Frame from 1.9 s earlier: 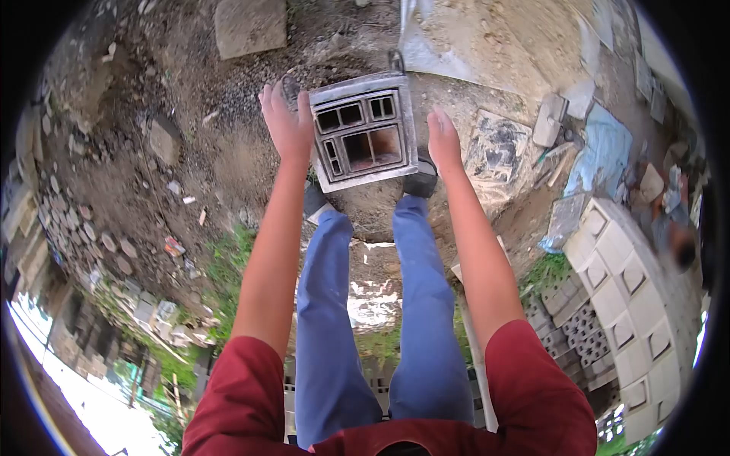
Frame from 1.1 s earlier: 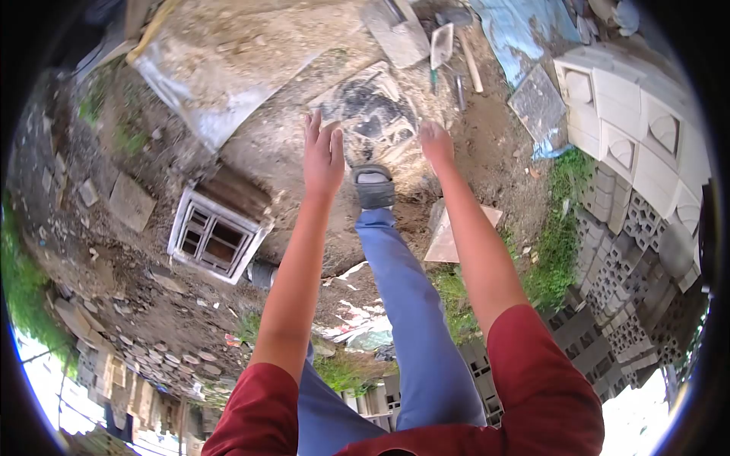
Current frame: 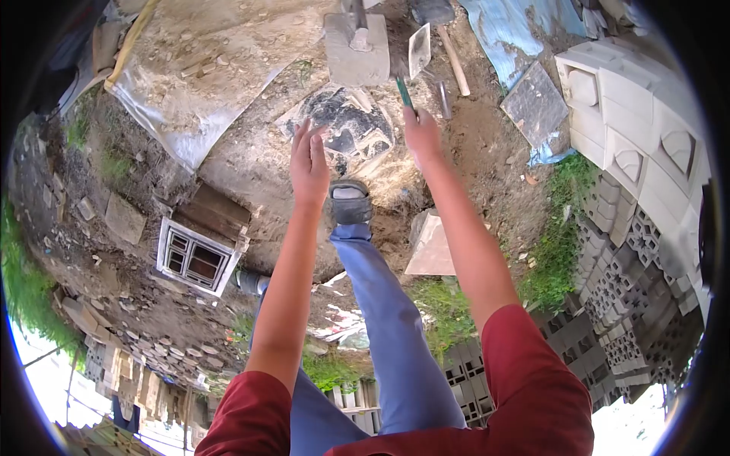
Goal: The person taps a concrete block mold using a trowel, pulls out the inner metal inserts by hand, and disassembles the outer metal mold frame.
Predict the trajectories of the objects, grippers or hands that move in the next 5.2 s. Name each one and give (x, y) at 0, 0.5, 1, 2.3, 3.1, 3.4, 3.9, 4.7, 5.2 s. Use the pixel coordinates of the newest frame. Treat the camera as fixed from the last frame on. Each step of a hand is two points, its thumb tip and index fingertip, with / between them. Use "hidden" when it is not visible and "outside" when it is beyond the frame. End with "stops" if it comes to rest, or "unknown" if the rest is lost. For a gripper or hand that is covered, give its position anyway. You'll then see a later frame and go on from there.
green-handled trowel: (399, 80) (295, 174) (177, 289) (166, 241) (191, 273) (187, 272) (189, 285) (190, 281) (190, 277)
left hand: (317, 137)/(324, 128) (220, 195)/(239, 173) (167, 274)/(170, 261) (183, 258)/(163, 256) (180, 267)/(162, 260) (183, 277)/(164, 273) (183, 276)/(164, 280) (188, 270)/(172, 271) (177, 273)/(175, 274)
right hand: (407, 106)/(407, 120) (337, 210)/(347, 209) (206, 298)/(216, 301) (185, 238)/(207, 229) (214, 278)/(231, 272) (209, 277)/(225, 271) (208, 287)/(225, 284) (210, 286)/(225, 276) (208, 281)/(224, 278)

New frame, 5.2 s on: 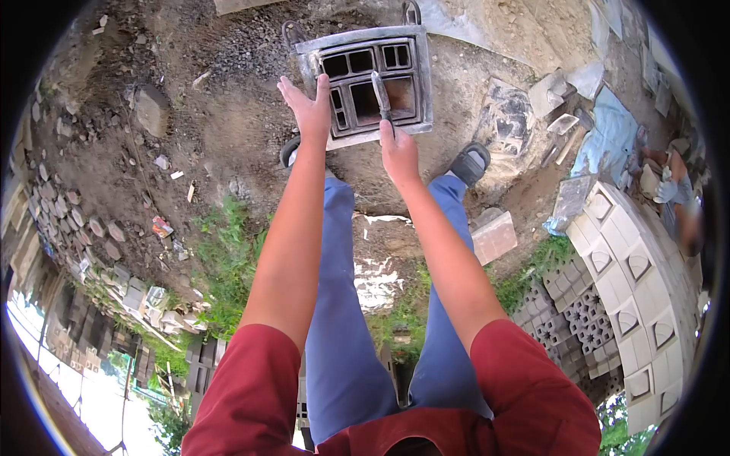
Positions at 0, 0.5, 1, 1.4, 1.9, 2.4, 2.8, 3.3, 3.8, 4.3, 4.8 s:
green-handled trowel: (382, 98) (382, 98) (383, 99) (382, 102) (386, 104) (383, 102) (385, 101) (381, 97) (405, 128) (409, 162) (406, 134)
left hand: (328, 76)/(281, 78) (331, 73)/(300, 76) (303, 79)/(311, 79) (305, 79)/(315, 82) (304, 79)/(314, 80) (302, 79)/(313, 82) (303, 79)/(314, 83) (304, 77)/(312, 81) (330, 90)/(294, 64) (323, 104)/(295, 69) (345, 77)/(333, 44)
right hand: (383, 122)/(382, 136) (381, 121)/(383, 138) (379, 122)/(380, 135) (380, 125)/(381, 137) (383, 128)/(383, 144) (383, 125)/(384, 138) (385, 125)/(384, 140) (383, 123)/(383, 137) (409, 167)/(414, 167) (394, 198)/(393, 201) (386, 156)/(380, 175)

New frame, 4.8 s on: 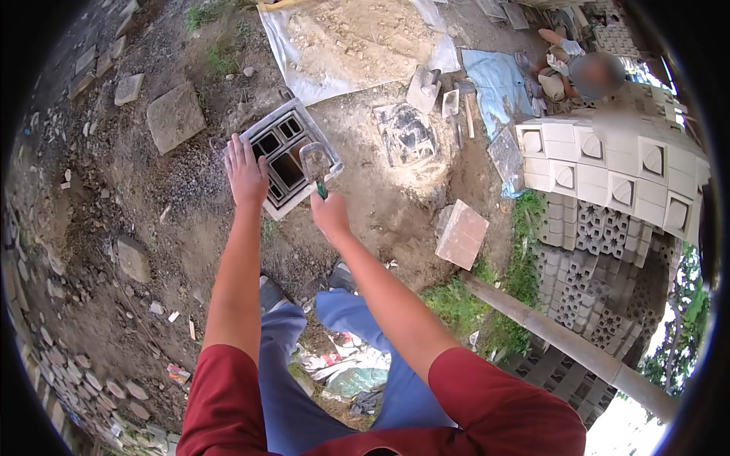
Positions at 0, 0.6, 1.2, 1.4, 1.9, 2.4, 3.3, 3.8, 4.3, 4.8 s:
green-handled trowel: (317, 170) (324, 153) (324, 127) (324, 123) (295, 119) (293, 116) (292, 122) (293, 120) (302, 121) (296, 123)
left hand: (261, 155)/(243, 136) (257, 148)/(242, 134) (252, 142)/(237, 134) (251, 143)/(237, 137) (244, 144)/(232, 138) (241, 144)/(231, 138) (230, 146)/(224, 142) stops
right hand: (311, 192)/(317, 211) (302, 155)/(304, 177) (298, 127)/(302, 149) (297, 123)/(305, 145) (272, 126)/(283, 141) (269, 127)/(281, 142) (268, 129)/(279, 144) (267, 129)/(276, 145) (273, 129)/(284, 143) (268, 133)/(277, 146)

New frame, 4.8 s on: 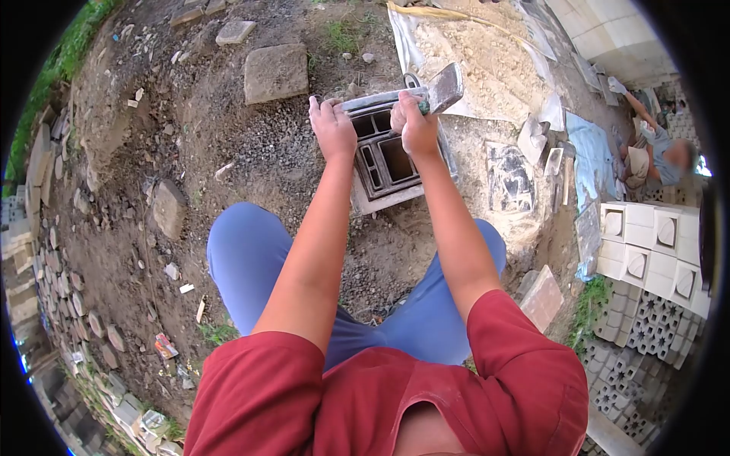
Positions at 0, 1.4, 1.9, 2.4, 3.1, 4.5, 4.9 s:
green-handled trowel: (439, 93) (423, 91) (411, 90) (376, 65) (432, 53) (497, 92) (511, 141)
right hand: (401, 93)/(407, 113) (378, 93)/(385, 114) (369, 91)/(378, 115) (341, 69)/(352, 91) (388, 53)/(398, 76) (458, 82)/(464, 110) (476, 131)/(477, 155)

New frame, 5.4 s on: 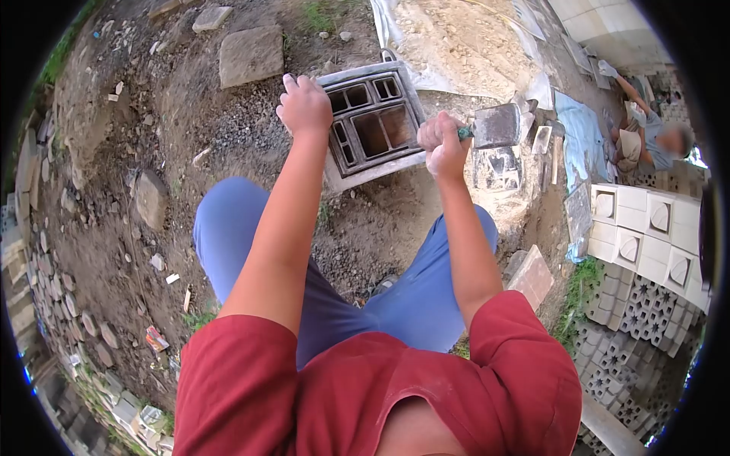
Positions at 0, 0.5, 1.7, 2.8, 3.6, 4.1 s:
green-handled trowel: (488, 129) (413, 145) (419, 100) (401, 67) (364, 83) (473, 85)
left hand: (314, 80)/(304, 85) (316, 81)/(304, 86) (314, 80)/(308, 79) (308, 79)/(309, 75) (302, 81)/(309, 77) (406, 87)/(403, 73)
right hand: (442, 113)/(444, 138) (371, 138)/(381, 163) (366, 94)/(376, 122) (362, 68)/(375, 93) (323, 83)/(336, 109) (476, 108)/(483, 128)

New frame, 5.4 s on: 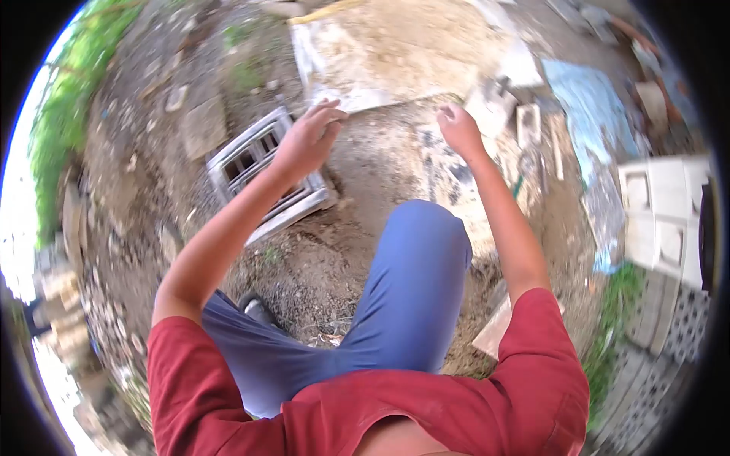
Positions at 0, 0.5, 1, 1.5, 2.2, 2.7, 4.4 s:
left hand: (338, 124)/(343, 118) (217, 201)/(219, 191) (231, 155)/(218, 139) (217, 155)/(214, 146) (218, 159)/(211, 148) (213, 155)/(202, 144) (218, 156)/(213, 145)
right hand: (440, 112)/(447, 107) (264, 169)/(265, 168) (268, 177)/(273, 179) (270, 173)/(270, 179) (262, 171)/(266, 179) (259, 159)/(263, 179) (270, 167)/(282, 194)

